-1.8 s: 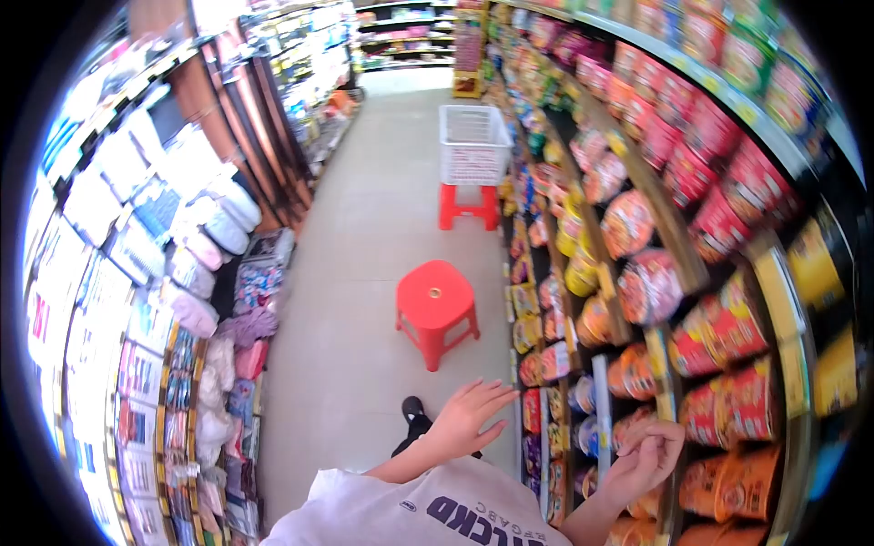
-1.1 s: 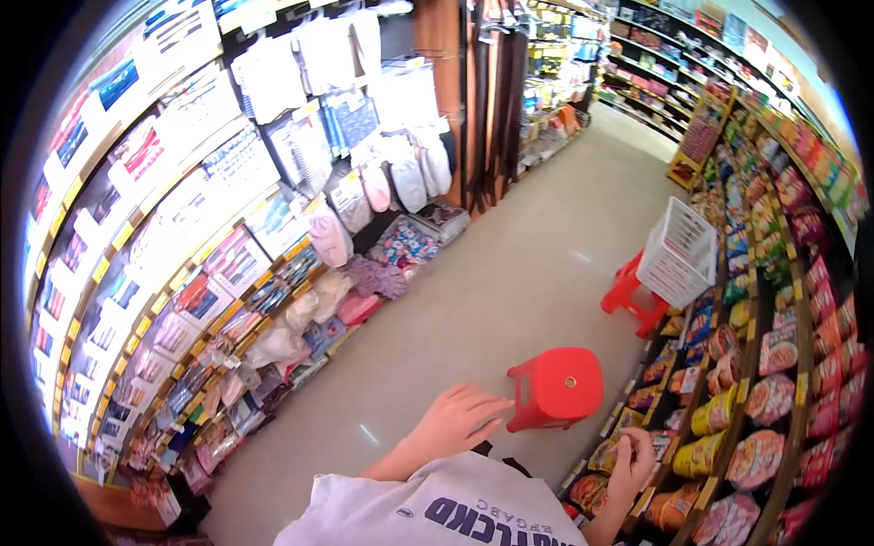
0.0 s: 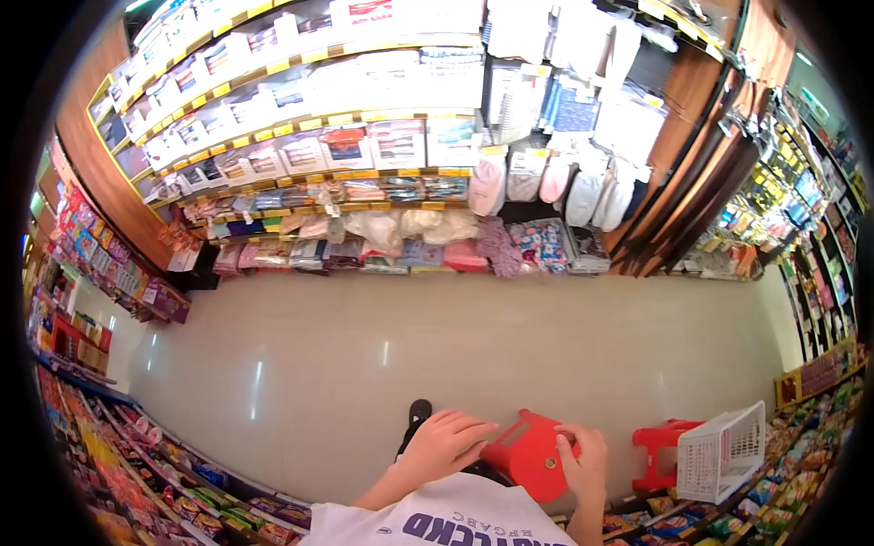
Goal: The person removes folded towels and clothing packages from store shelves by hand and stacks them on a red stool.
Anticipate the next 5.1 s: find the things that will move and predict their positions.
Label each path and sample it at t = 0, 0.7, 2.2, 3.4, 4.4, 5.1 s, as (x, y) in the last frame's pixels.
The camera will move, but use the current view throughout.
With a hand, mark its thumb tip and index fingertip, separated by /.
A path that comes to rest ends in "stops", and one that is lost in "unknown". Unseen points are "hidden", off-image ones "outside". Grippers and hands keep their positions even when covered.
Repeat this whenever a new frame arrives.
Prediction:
wrapped cream towel with dark stripes: hidden hidden (335, 70) (335, 70) (330, 73) (335, 123)
left hand: (484, 442)/(497, 430) (304, 301)/(309, 286) (318, 203)/(321, 189) (307, 106)/(315, 101) (318, 68)/(326, 69) (309, 117)/(319, 118)
right hand: (562, 439)/(564, 431) (354, 312)/(351, 306) (349, 205)/(347, 201) (325, 96)/(323, 98) (336, 63)/(333, 67) (334, 120)/(339, 124)

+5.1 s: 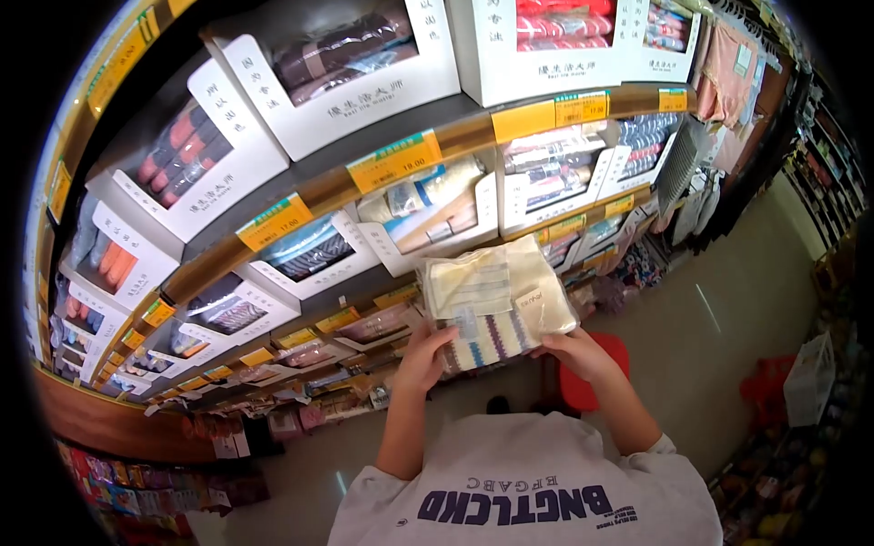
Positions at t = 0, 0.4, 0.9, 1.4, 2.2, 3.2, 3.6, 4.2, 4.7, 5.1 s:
wrapped cream towel with dark stripes: (494, 304) (546, 327) (586, 350) (573, 394) (580, 365) stops
wrapped cream towel with blue stripe: (417, 194) (417, 194) (417, 194) (417, 194) (417, 194) (417, 194) (419, 190) (417, 184) (425, 191) (452, 241)
left hand: (449, 327)/(452, 306) (516, 345)/(518, 323) (567, 340)/(564, 337) (564, 382)/(555, 380) (558, 382)/(545, 371) (447, 239)/(437, 215) (415, 220)/(421, 211) (392, 176)/(408, 170) (408, 196)/(413, 183) (451, 297)/(439, 266)
right hand: (547, 334)/(532, 321) (611, 328)/(593, 323) (627, 342)/(620, 335) (604, 384)/(601, 383) (613, 382)/(617, 380) (501, 217)/(467, 215) (459, 192)/(441, 198) (440, 164)/(423, 165) (479, 169)/(448, 175) (573, 234)/(519, 235)

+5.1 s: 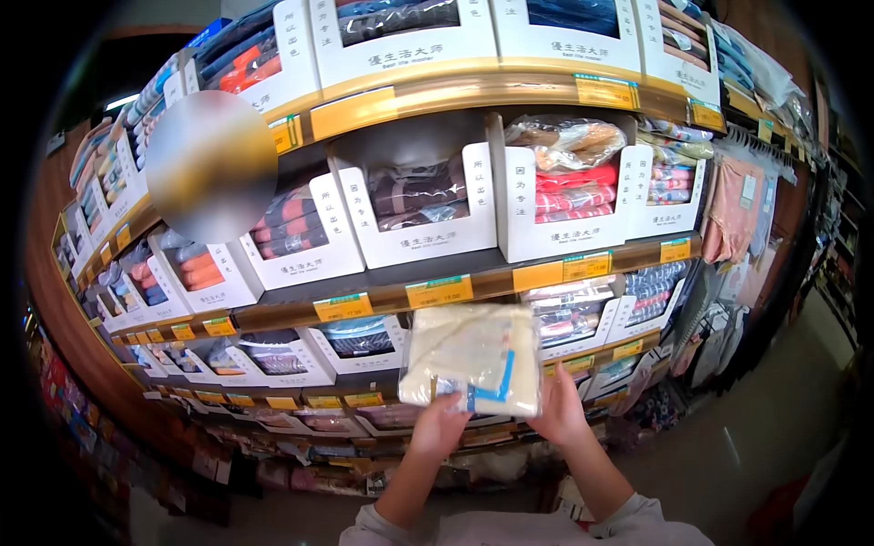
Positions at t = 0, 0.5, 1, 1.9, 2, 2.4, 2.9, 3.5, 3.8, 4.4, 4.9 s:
wrapped cream towel with blue stripe: (471, 359) (556, 411) (634, 438) (564, 540) (563, 539) (581, 502) (580, 488) stops
folded beige towel with blue border: hidden (464, 332) (464, 332) (464, 332) (464, 332) (464, 332) (464, 332) (464, 332) (464, 332) (462, 320) (458, 312)
left hand: (456, 395)/(454, 372) (508, 438)/(518, 416) (606, 438)/(605, 433) (548, 530)/(546, 530) (546, 531)/(544, 530) (568, 495)/(565, 493) (523, 515)/(517, 512) (486, 395)/(487, 384) (447, 359)/(460, 348) (443, 342)/(451, 335) (441, 318)/(451, 314)
right hand: (556, 364)/(518, 361) (602, 432)/(595, 417) (678, 448)/(677, 432) (595, 538)/(598, 534) (594, 536)/(597, 533) (609, 501)/(615, 496) (589, 532)/(596, 526) (533, 406)/(518, 406) (498, 356)/(481, 348) (482, 329)/(471, 330) (470, 304)/(458, 310)

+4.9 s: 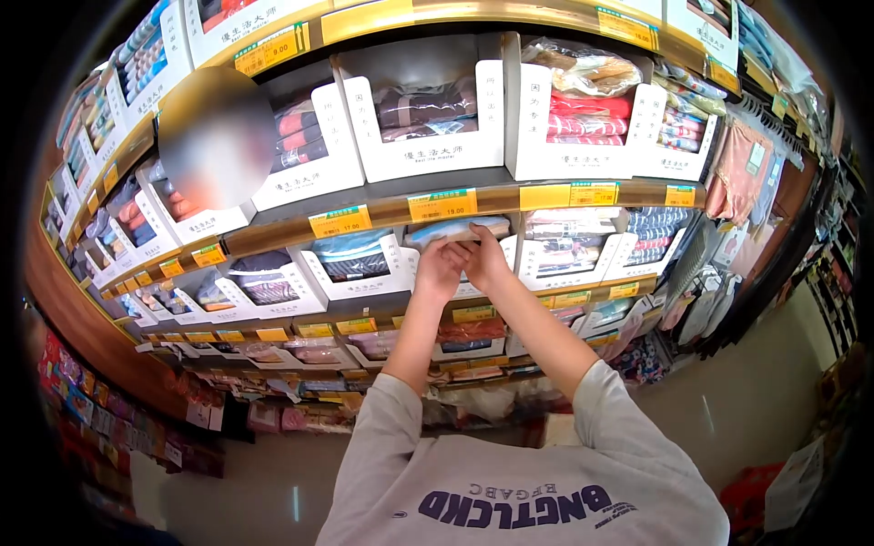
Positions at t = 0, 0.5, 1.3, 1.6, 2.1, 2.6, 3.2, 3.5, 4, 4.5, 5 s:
folded beige towel with blue border: (457, 233) (455, 227) (485, 342) (484, 399) (512, 437) (550, 465) (570, 454) (561, 433) stops
left hand: (440, 237)/(451, 234) (432, 218)/(452, 217) (438, 340)/(454, 332) (459, 387)/(470, 383) (507, 412)/(508, 416) (549, 443)/(548, 442) (572, 433)/(571, 432) (549, 436)/(535, 431) (503, 407)/(511, 412) (488, 344)/(501, 341) (430, 279)/(451, 268)
right hand: (471, 225)/(458, 232) (478, 212)/(461, 212) (562, 351)/(527, 344) (543, 398)/(530, 402) (560, 420)/(558, 417) (596, 451)/(594, 449) (612, 446)/(609, 440) (616, 444)/(615, 443) (595, 433)/(585, 435) (554, 357)/(536, 357) (496, 277)/(480, 265)

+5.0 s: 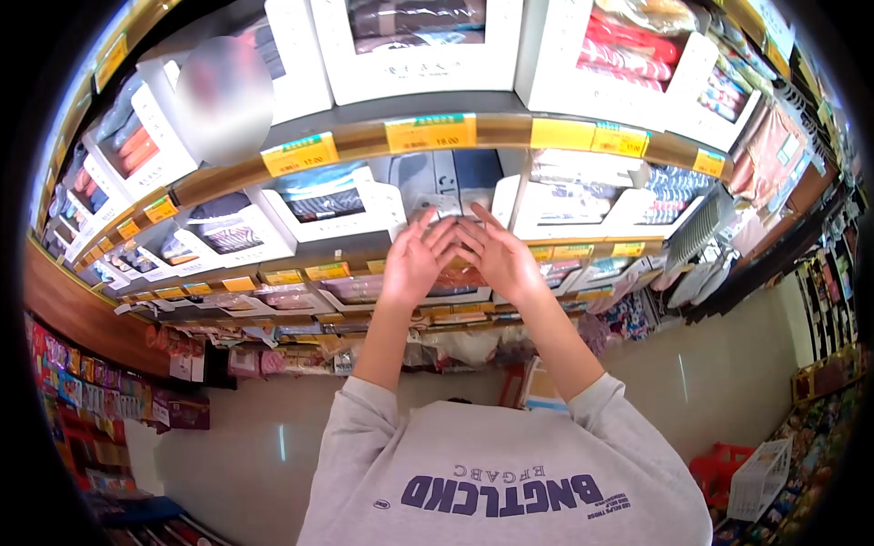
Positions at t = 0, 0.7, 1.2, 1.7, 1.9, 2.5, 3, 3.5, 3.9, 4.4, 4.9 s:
folded blue and gray lettered towel: (445, 180) (451, 183) (443, 174) (457, 190) (472, 212) (518, 291) (574, 349) (613, 367) (580, 397) (543, 437) (569, 392)
left hand: (411, 223)/(437, 210) (421, 188)/(433, 172) (445, 174)/(444, 144) (455, 248)/(470, 215) (450, 226)/(470, 218) (455, 276)/(486, 265) (558, 309)/(569, 315) (607, 361)/(605, 348) (568, 388)/(562, 381) (530, 428)/(525, 426) (553, 383)/(547, 380)
right hand: (492, 226)/(473, 207) (474, 209)/(463, 184) (462, 174)/(471, 137) (495, 217)/(504, 163) (526, 259)/(531, 203) (597, 312)/(588, 288) (629, 357)/(625, 338) (658, 373)/(652, 365) (615, 400)/(612, 396) (568, 438)/(566, 434) (597, 396)/(599, 392)

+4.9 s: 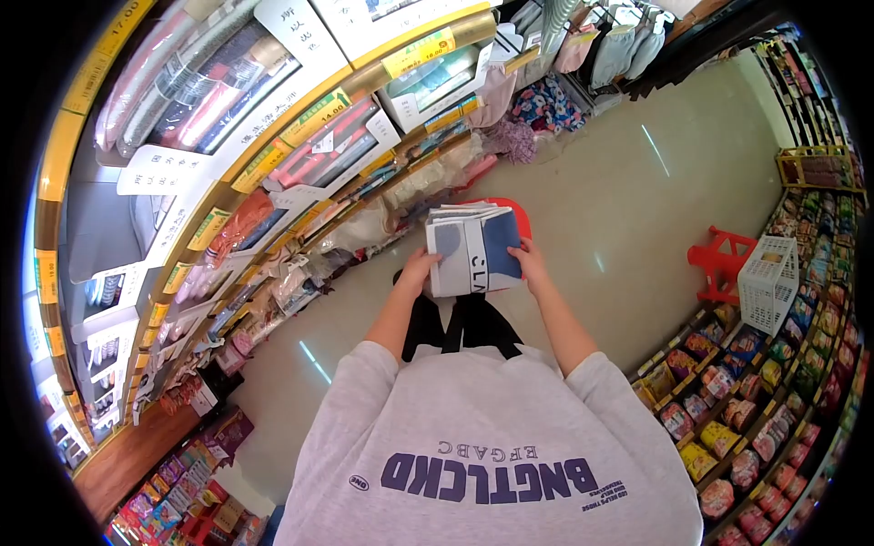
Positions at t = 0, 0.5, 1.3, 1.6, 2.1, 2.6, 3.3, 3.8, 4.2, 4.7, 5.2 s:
folded blue, gray and orange lettered towel: (141, 203) (141, 203) (141, 203) (141, 203) (141, 203) (123, 197) (103, 221) (110, 317) (214, 329) (379, 296) (460, 272)
left hand: (439, 255)/(438, 248) (403, 282)/(395, 277) (258, 249)/(260, 235) (141, 283)/(123, 273) (161, 265)/(146, 258) (145, 265)/(130, 252) (102, 284)/(88, 273) (124, 378)/(109, 387) (186, 360)/(170, 355) (342, 302)/(347, 286) (428, 271)/(439, 259)
right hand: (508, 249)/(515, 237) (514, 262)/(520, 256) (275, 255)/(275, 251) (144, 284)/(129, 276) (154, 246)/(155, 231) (138, 241)/(118, 211) (96, 236)/(67, 233) (114, 366)/(80, 374) (231, 338)/(189, 335) (421, 303)/(410, 284) (490, 282)/(485, 265)

